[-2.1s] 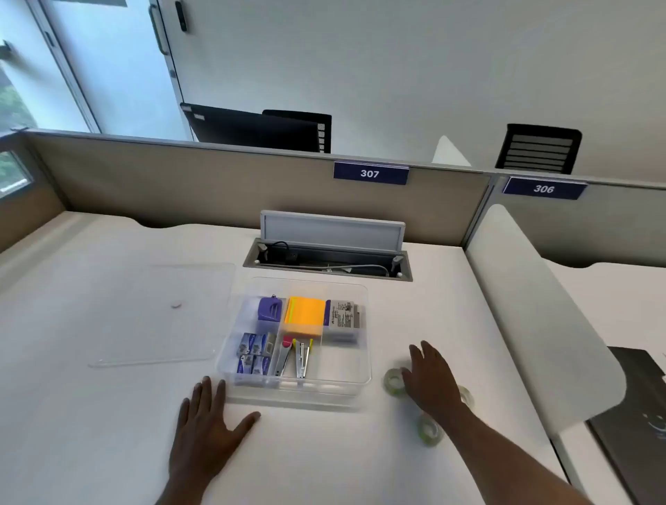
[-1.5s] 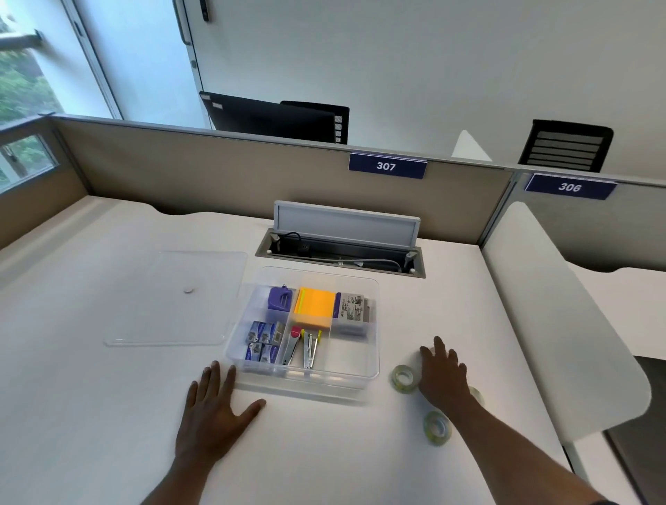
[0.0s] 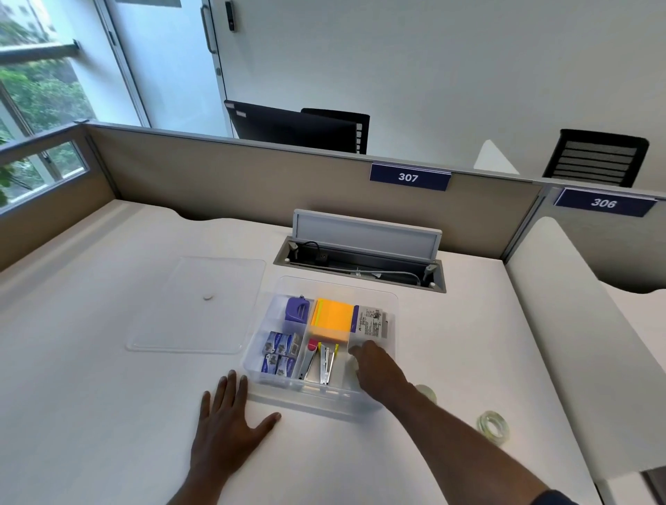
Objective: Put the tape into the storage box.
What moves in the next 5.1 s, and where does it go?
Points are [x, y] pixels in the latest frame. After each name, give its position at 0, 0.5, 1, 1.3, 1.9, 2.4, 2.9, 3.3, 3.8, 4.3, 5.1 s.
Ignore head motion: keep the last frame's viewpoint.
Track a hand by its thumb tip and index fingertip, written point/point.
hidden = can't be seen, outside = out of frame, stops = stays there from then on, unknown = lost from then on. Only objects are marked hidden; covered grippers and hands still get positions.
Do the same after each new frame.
clear tape roll: [426, 394] [426, 394] [420, 393] [403, 352] [369, 368] [370, 384] stops
clear tape roll: [454, 456] [454, 456] [454, 456] [454, 456] [454, 456] [454, 456] [439, 414] [428, 381] [368, 357] [374, 364] [374, 364]
clear tape roll: [492, 427] [492, 427] [492, 427] [492, 427] [492, 427] [492, 427] [492, 427] [492, 427] [492, 427] [492, 427] [437, 379]
right hand: [360, 363]/[351, 347] [428, 370]/[431, 364] [428, 389]/[431, 389] [404, 364]/[408, 346] [369, 376]/[373, 364] [438, 399]/[453, 399] [432, 439]/[454, 432] [430, 388]/[432, 378] [375, 362]/[369, 344] [406, 351]/[407, 337] [439, 383]/[440, 369]

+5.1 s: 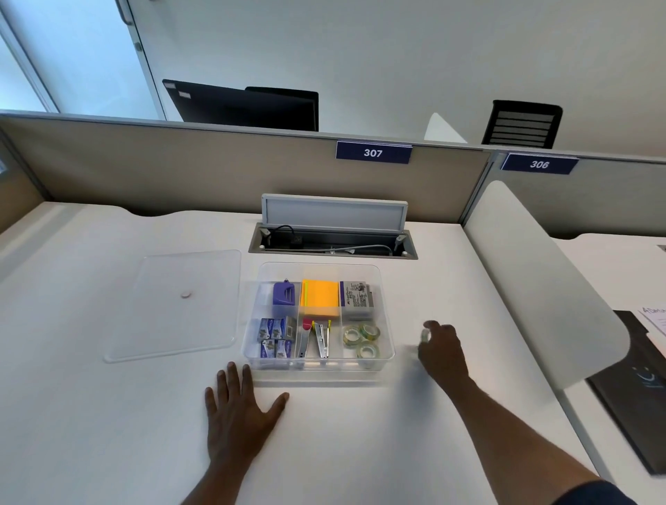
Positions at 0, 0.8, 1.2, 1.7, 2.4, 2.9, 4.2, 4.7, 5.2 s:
clear tape roll: [426, 335] [364, 334] hidden hidden hidden hidden hidden hidden hidden
right hand: [429, 337]/[427, 325] [366, 342]/[358, 326] [368, 328]/[358, 322] [355, 334]/[351, 336] [365, 320]/[361, 318] [363, 328]/[361, 322] [358, 340]/[362, 333] stops

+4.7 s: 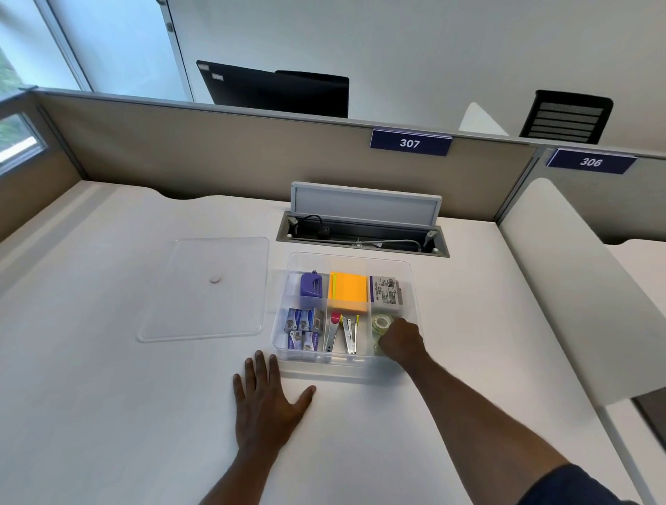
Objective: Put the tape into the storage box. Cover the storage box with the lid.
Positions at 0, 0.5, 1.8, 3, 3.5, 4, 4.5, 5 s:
clear plastic lid: [211, 286] [211, 286] [211, 286] [211, 286] [211, 286] [208, 282] [200, 289] [245, 234]
left hand: [310, 386]/[269, 357] [310, 386]/[268, 355] [310, 386]/[269, 356] [280, 375]/[258, 354] [221, 329]/[208, 312] [175, 312]/[145, 308] [139, 309]/[132, 318] [194, 269]/[194, 264]
right hand: [388, 339]/[392, 332] [389, 341]/[396, 333] [391, 330]/[393, 324] [365, 292]/[360, 277] [286, 281]/[285, 283] [243, 303]/[247, 303] [244, 279]/[248, 281] [311, 251]/[304, 245]

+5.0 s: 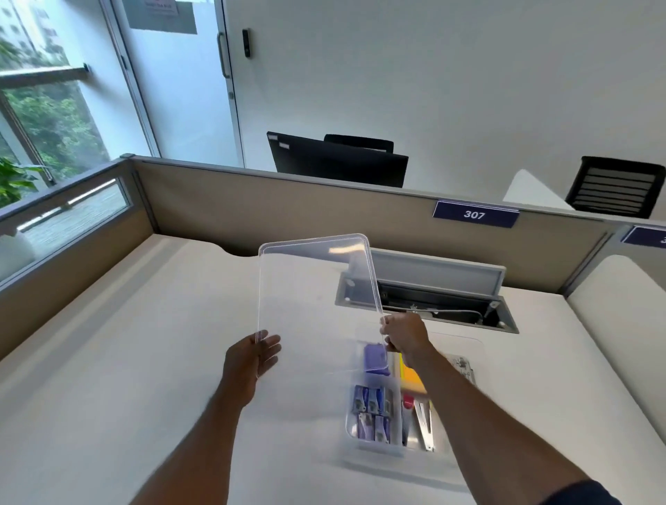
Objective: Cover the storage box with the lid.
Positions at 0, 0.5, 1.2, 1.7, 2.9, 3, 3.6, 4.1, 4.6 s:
clear plastic lid: [317, 304] [395, 221] [433, 316] [432, 360] [428, 387] [429, 387] [430, 370] [423, 381] [428, 388]
left hand: [269, 340]/[268, 334] [336, 240]/[341, 231] [403, 340]/[407, 307] [361, 366]/[352, 377] [354, 398]/[352, 388] [355, 391]/[351, 386] [361, 379]/[353, 404] [347, 400]/[354, 406] [346, 407]/[343, 386]
right hand: [386, 328]/[382, 322] [454, 291]/[436, 302] [505, 343]/[497, 336] [517, 385]/[513, 383] [519, 419]/[514, 422] [522, 429]/[516, 428] [516, 407]/[506, 410] [504, 420]/[501, 418] [481, 464]/[527, 450]

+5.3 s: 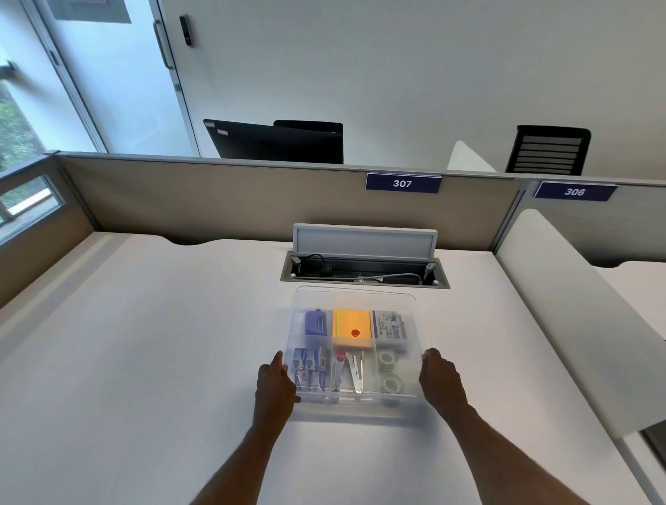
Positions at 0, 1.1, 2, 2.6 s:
left hand: [285, 379]/[278, 352] [286, 341]/[283, 322] [298, 298]/[296, 306] [300, 284]/[301, 289]
right hand: [428, 358]/[428, 362] [419, 342]/[419, 338] [414, 311]/[418, 307] [410, 291]/[403, 302]

